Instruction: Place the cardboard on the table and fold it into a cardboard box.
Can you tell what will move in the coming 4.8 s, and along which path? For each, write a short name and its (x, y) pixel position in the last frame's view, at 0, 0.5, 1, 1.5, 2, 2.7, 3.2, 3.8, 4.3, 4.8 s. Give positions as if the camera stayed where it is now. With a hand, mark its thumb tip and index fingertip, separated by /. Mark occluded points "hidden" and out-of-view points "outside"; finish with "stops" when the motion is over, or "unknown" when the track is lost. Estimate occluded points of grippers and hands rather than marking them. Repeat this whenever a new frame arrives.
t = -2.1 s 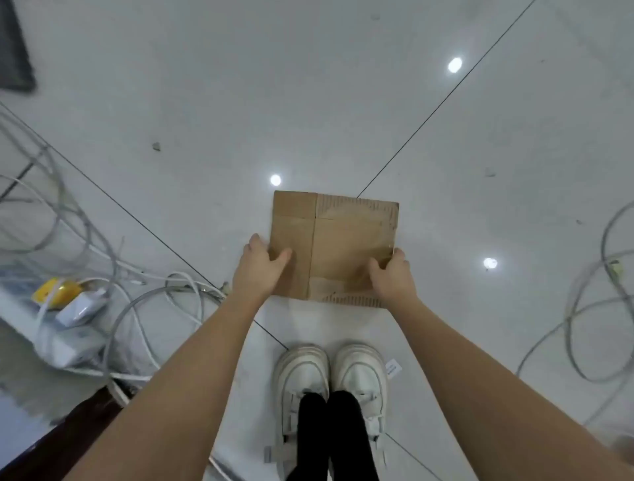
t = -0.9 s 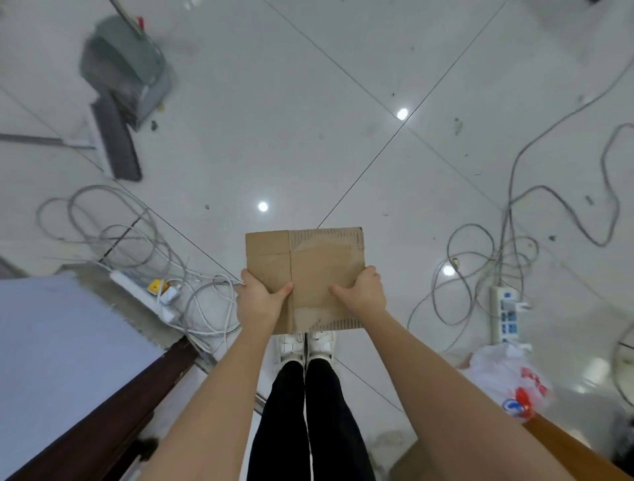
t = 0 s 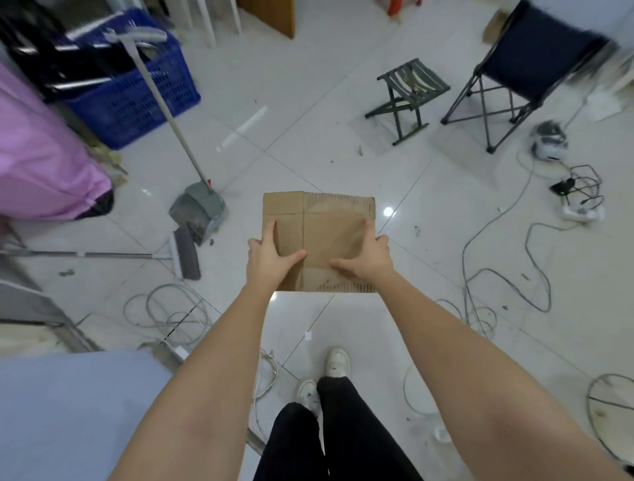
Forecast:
brown cardboard box (folded from flat): (319, 242) (328, 150) (326, 83) (298, 27) outside outside outside outside outside outside
left hand: (307, 249)/(274, 218) (315, 155)/(284, 126) (314, 87)/(286, 64) (289, 31)/(264, 14) outside outside outside outside outside outside
right hand: (328, 261)/(368, 217) (338, 168)/(375, 130) (337, 97)/(367, 65) (311, 37)/(337, 11) (304, 0)/outside outside outside outside outside outside

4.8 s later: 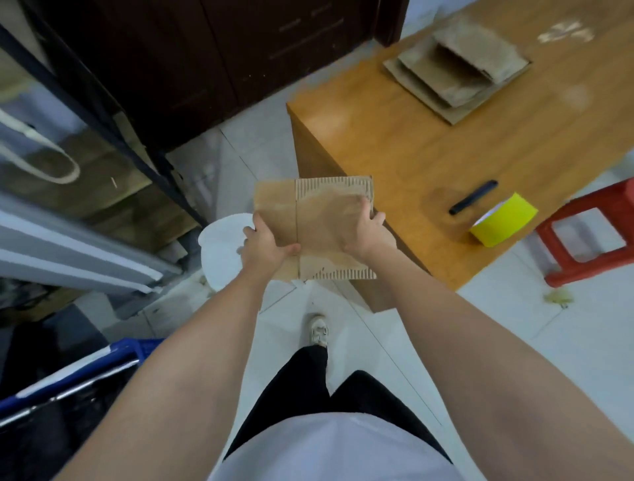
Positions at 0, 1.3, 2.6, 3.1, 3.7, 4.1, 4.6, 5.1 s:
brown cardboard box (folded from flat): (314, 228) (373, 148) (400, 126) (399, 126) (397, 126) (391, 129) (390, 131) (394, 104)
left hand: (300, 246)/(256, 213) (346, 138)/(325, 123) (381, 103)/(371, 102) (379, 109)/(374, 99) (381, 102)/(374, 96) (381, 106)/(378, 81) (379, 101)/(378, 81) (373, 82)/(376, 55)
right hand: (343, 244)/(366, 195) (390, 171)/(426, 139) (406, 146)/(451, 141) (407, 144)/(453, 139) (405, 144)/(449, 145) (403, 146)/(444, 146) (407, 146)/(441, 146) (408, 126)/(461, 130)

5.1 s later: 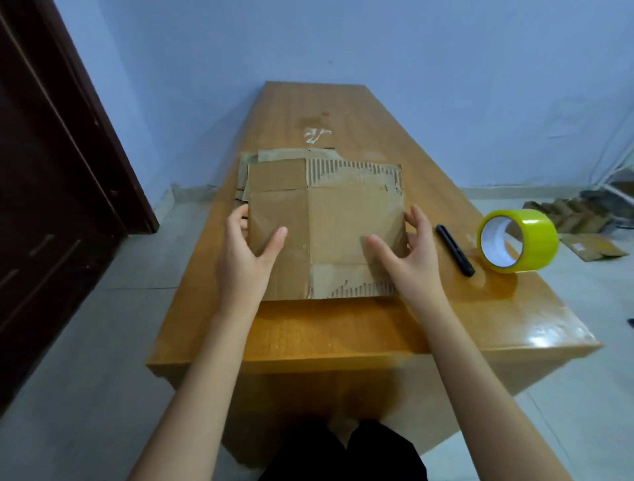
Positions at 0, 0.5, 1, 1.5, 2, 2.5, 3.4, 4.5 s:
brown cardboard box (folded from flat): (326, 230) (333, 235) (345, 230) (355, 230) (330, 236) (323, 233) stops
left hand: (288, 225)/(247, 204) (311, 247)/(252, 199) (326, 245)/(264, 192) (341, 230)/(285, 174) (297, 243)/(281, 193) (279, 223)/(249, 156) (292, 206)/(278, 156) (297, 204)/(289, 184)
right hand: (368, 236)/(412, 201) (376, 240)/(408, 221) (384, 238)/(420, 217) (416, 240)/(418, 219) (362, 250)/(390, 200) (358, 250)/(380, 199) (375, 195)/(371, 168) (377, 195)/(362, 179)

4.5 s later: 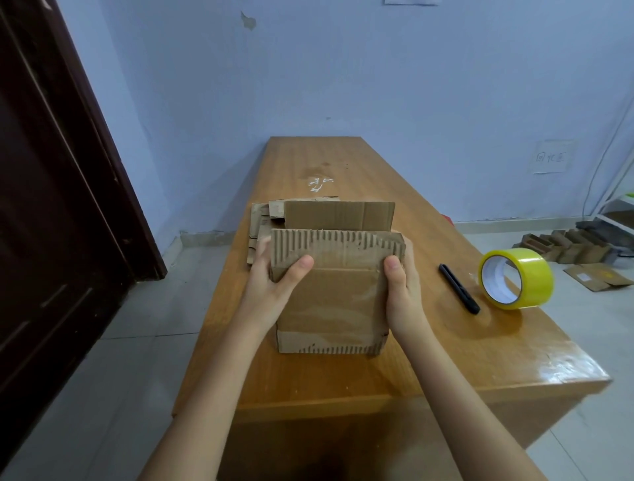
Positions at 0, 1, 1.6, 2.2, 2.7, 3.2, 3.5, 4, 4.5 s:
brown cardboard box (folded from flat): (334, 281) (336, 288) (343, 267) (326, 262) (341, 283) (340, 285) (345, 283) (371, 293) (347, 253)
left hand: (315, 257)/(305, 237) (297, 245)/(300, 202) (307, 228)/(312, 223) (288, 234)/(300, 225) (300, 250)/(320, 240) (307, 253)/(312, 243) (308, 261)/(313, 247) (368, 313)/(342, 265) (343, 254)/(321, 242)
right hand: (384, 247)/(369, 232) (380, 259)/(379, 223) (381, 237)/(371, 229) (372, 241)/(354, 229) (397, 257)/(375, 244) (401, 241)/(375, 236) (406, 247)/(376, 240) (401, 238)/(378, 239) (374, 294)/(379, 309)

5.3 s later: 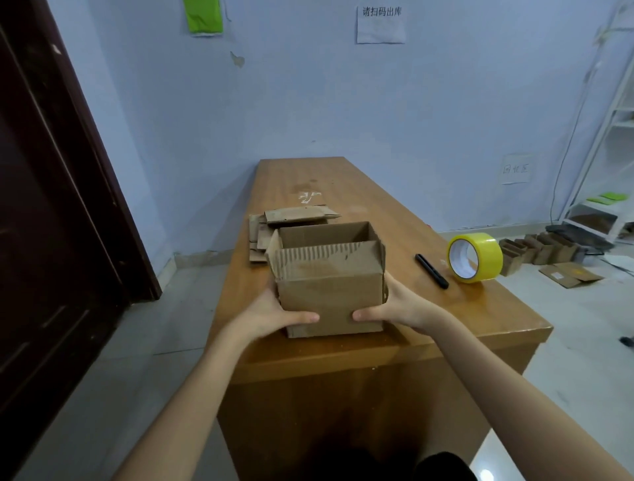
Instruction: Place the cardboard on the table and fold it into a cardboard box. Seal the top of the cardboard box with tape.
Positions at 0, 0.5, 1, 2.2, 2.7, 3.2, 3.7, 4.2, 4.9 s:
yellow tape roll: (474, 258) (474, 258) (474, 258) (474, 258) (474, 258) (474, 258) (474, 258) (476, 258) (423, 174)
left hand: (327, 319)/(295, 270) (325, 325)/(294, 279) (307, 243)/(312, 235) (315, 283)/(314, 252) (295, 267)/(300, 237) (296, 263)/(301, 242) (304, 267)/(313, 253) stops
right hand: (347, 314)/(353, 267) (347, 275)/(380, 221) (347, 279)/(372, 221) (372, 276)/(363, 251) (370, 269)/(365, 243) (369, 268)/(369, 246) (425, 245)/(444, 225) (481, 270)/(501, 265) (426, 186)/(430, 174)

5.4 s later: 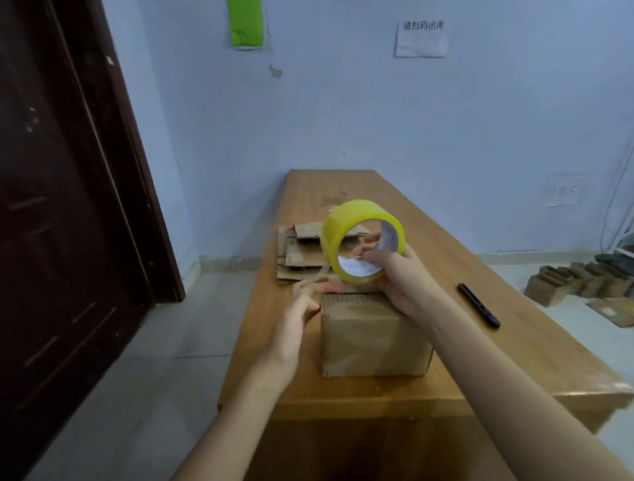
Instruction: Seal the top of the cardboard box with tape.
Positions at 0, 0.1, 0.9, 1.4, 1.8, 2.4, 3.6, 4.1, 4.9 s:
yellow tape roll: (363, 241) (357, 246) (360, 246) (361, 243) (364, 239) (362, 243) (364, 254) stops
left hand: (320, 297)/(343, 285) (308, 283)/(336, 277) (321, 262)/(331, 260) (313, 251)/(316, 275) (329, 262)/(319, 257) (319, 258)/(326, 270) (306, 277)/(312, 289) (321, 296)/(321, 299) (361, 299)/(320, 268)
right hand: (361, 258)/(358, 249) (359, 259)/(357, 247) (371, 226)/(356, 245) (373, 228)/(352, 232) (376, 225)/(355, 228) (371, 227)/(354, 236) (374, 247)/(375, 245) stops

